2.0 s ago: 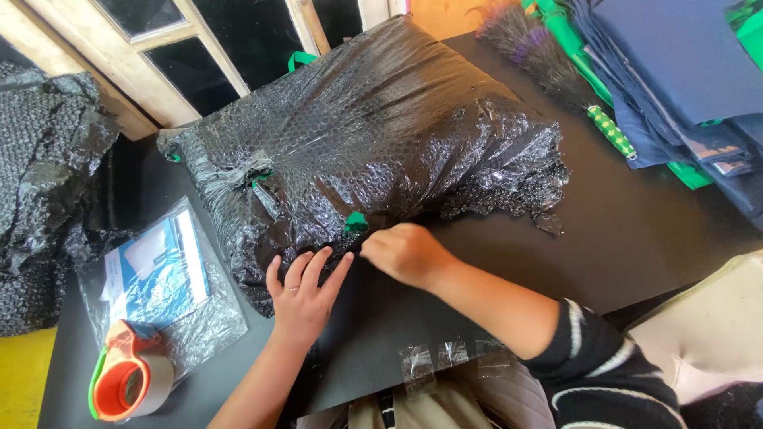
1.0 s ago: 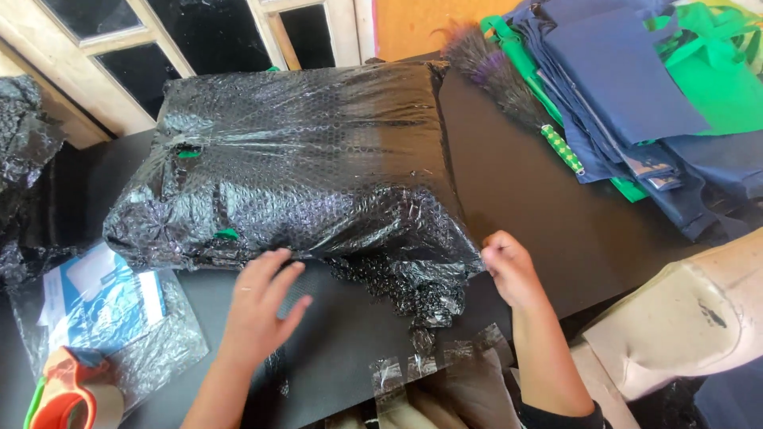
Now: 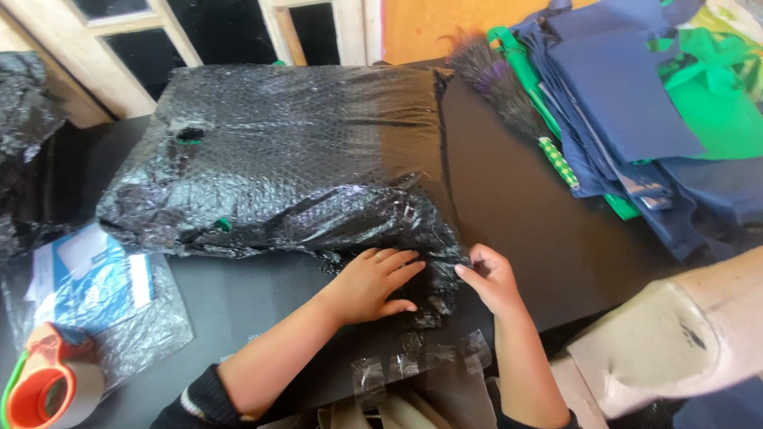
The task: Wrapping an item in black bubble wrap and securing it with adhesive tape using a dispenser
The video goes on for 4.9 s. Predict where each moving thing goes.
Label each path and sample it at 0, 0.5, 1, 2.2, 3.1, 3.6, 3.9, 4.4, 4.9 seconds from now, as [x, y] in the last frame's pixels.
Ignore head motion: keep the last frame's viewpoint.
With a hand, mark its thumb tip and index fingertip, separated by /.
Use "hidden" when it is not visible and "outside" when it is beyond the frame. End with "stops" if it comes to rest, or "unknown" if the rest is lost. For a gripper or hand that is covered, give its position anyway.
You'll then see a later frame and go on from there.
black bubble-wrapped package with green bag inside: [292, 163] [298, 166] [296, 164] [311, 178] [313, 172] [318, 181] [321, 170] [309, 175] [318, 175]
clear tape strip: [475, 347] [475, 347] [475, 347] [482, 333] [285, 205] [183, 134] [178, 167] [184, 187] [197, 173]
left hand: [417, 309]/[421, 264] [291, 270]/[289, 265] [276, 268]/[273, 262] [187, 311]/[179, 293] [206, 173]/[199, 180] [199, 186]/[195, 194] [206, 194]/[199, 200] [193, 197]/[155, 188] [203, 205]/[198, 204]
right hand: [459, 267]/[471, 268] [466, 268]/[478, 271] [476, 256]/[483, 254] [511, 345]/[507, 351] [286, 186]/[288, 169] [182, 126]/[195, 122] [184, 164]/[194, 155] [200, 189]/[202, 173] [197, 189]/[189, 148]

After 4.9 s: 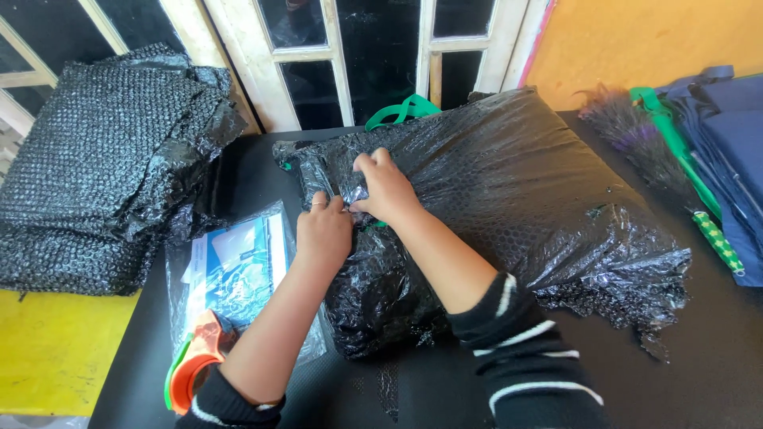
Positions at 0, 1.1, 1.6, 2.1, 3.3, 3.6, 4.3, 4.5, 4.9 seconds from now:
black bubble-wrapped package with green bag inside: [465, 214] [466, 215] [472, 223] [461, 216] [449, 207] [455, 206] stops
clear tape strip: [353, 194] [352, 164] stops
left hand: [349, 224]/[343, 221] [390, 324]/[387, 269] [311, 267]/[300, 236] [530, 332]/[533, 321] [582, 318]/[585, 315] [586, 330]/[594, 326] [585, 313]/[591, 314] stops
right hand: [354, 210]/[357, 172] [609, 190]/[605, 166] [654, 327]/[637, 307] [618, 322]/[638, 326] [562, 338]/[572, 313] [570, 319]/[580, 334] [584, 320]/[592, 309] [582, 317]/[586, 314] [580, 318]/[588, 302]

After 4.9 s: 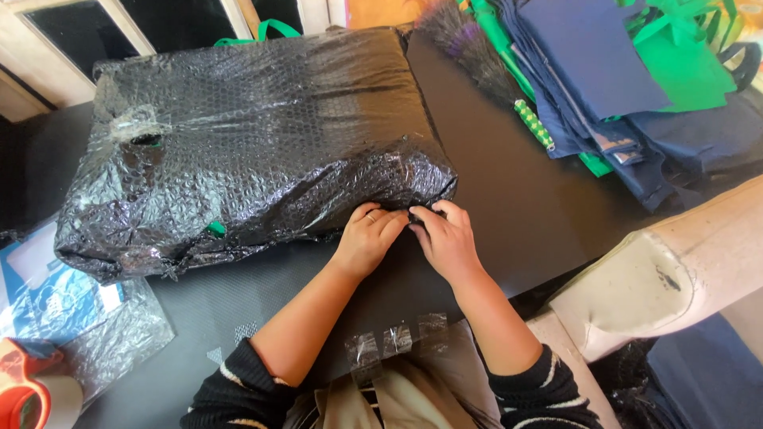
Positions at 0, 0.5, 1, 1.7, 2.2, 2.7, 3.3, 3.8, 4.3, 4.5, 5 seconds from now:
clear tape strip: [434, 330] [434, 330] [434, 330] [434, 330] [426, 332] [438, 315] [402, 211] [393, 209] stops
left hand: [401, 217]/[407, 217] [400, 214]/[402, 215] [395, 243]/[394, 231] [380, 227]/[392, 212] [377, 225]/[388, 213] [374, 223]/[386, 211] [379, 224]/[386, 216] [380, 223]/[385, 213] [380, 223]/[384, 214] [381, 223]/[384, 215] [405, 252]/[407, 233]
right hand: [413, 224]/[415, 209] [400, 239]/[402, 232] [408, 237]/[402, 209] [488, 324]/[477, 329] [434, 347]/[435, 355] [455, 335]/[469, 328] [407, 213]/[418, 210] [405, 212]/[403, 200] [407, 205]/[399, 194] [407, 212]/[401, 196] [487, 150]/[488, 148]

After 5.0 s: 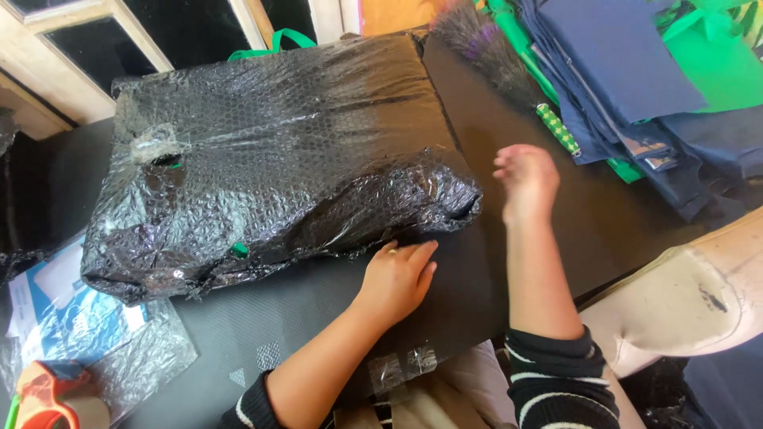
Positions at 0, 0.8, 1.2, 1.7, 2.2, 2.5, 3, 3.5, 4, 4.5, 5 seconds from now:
black bubble-wrapped package with green bag inside: [280, 163] [289, 159] [238, 201] [245, 204] [296, 186] [286, 184] [286, 192] [270, 196] [265, 189] [268, 183] [259, 184]
left hand: [433, 266]/[435, 246] [367, 323]/[334, 267] [222, 387]/[142, 387] [244, 375]/[172, 342] [118, 282]/[73, 260] [344, 354]/[277, 294] [230, 344]/[220, 300] [279, 304]/[251, 277] [243, 256]/[247, 240] [207, 222]/[213, 208] [273, 284]/[295, 260]
right hand: [516, 158]/[517, 156] [455, 193]/[456, 196] [362, 370]/[317, 322] [414, 208]/[445, 218] [342, 370]/[326, 327] [447, 236]/[448, 205] [429, 342]/[430, 322] [394, 338]/[365, 311] [345, 340]/[330, 322] [336, 173]/[322, 177] [368, 268]/[416, 258]

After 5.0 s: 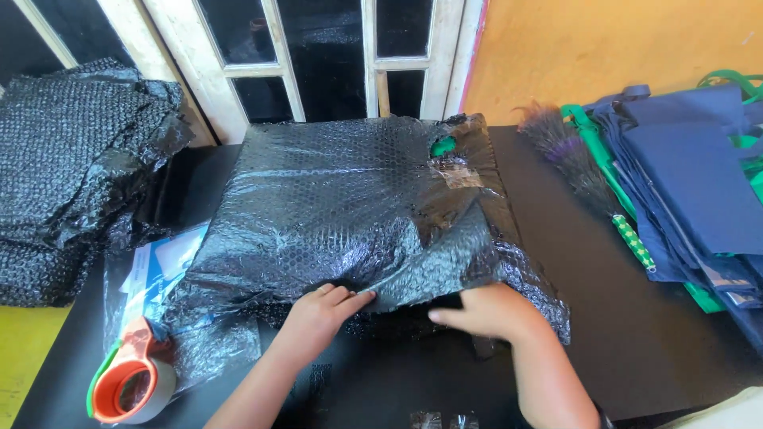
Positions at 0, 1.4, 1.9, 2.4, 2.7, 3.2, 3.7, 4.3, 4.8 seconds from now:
left hand: [344, 308]/[369, 292] [376, 308]/[378, 303] [387, 317]/[385, 307] [386, 319]/[391, 304] [373, 306]/[374, 296] [304, 315]/[297, 303] [298, 311]/[286, 300] [304, 318]/[299, 318] [345, 327]/[338, 309]
right hand: [432, 317]/[480, 321] [403, 330]/[397, 300] [413, 282]/[409, 283] [407, 289]/[415, 278] [409, 294]/[407, 282] [418, 285]/[414, 286] stops

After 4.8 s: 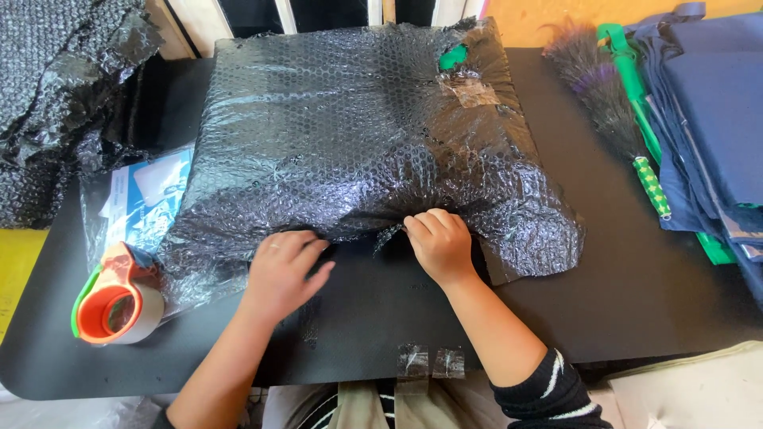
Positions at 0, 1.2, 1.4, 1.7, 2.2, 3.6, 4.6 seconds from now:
clear tape strip: [448, 362] [448, 362] [448, 362] [448, 362] [448, 362] [444, 368] [451, 387]
left hand: [332, 263]/[325, 244] [376, 242]/[371, 226] [373, 235]/[370, 231] [378, 243]/[381, 242] [365, 228]/[362, 218] [364, 227]/[362, 221] [366, 224]/[362, 225]
right hand: [411, 223]/[407, 221] [400, 215]/[412, 202] [400, 217]/[411, 203] [400, 217]/[412, 205] [400, 218]/[411, 207] [452, 369]/[453, 359] [460, 398]/[469, 400]

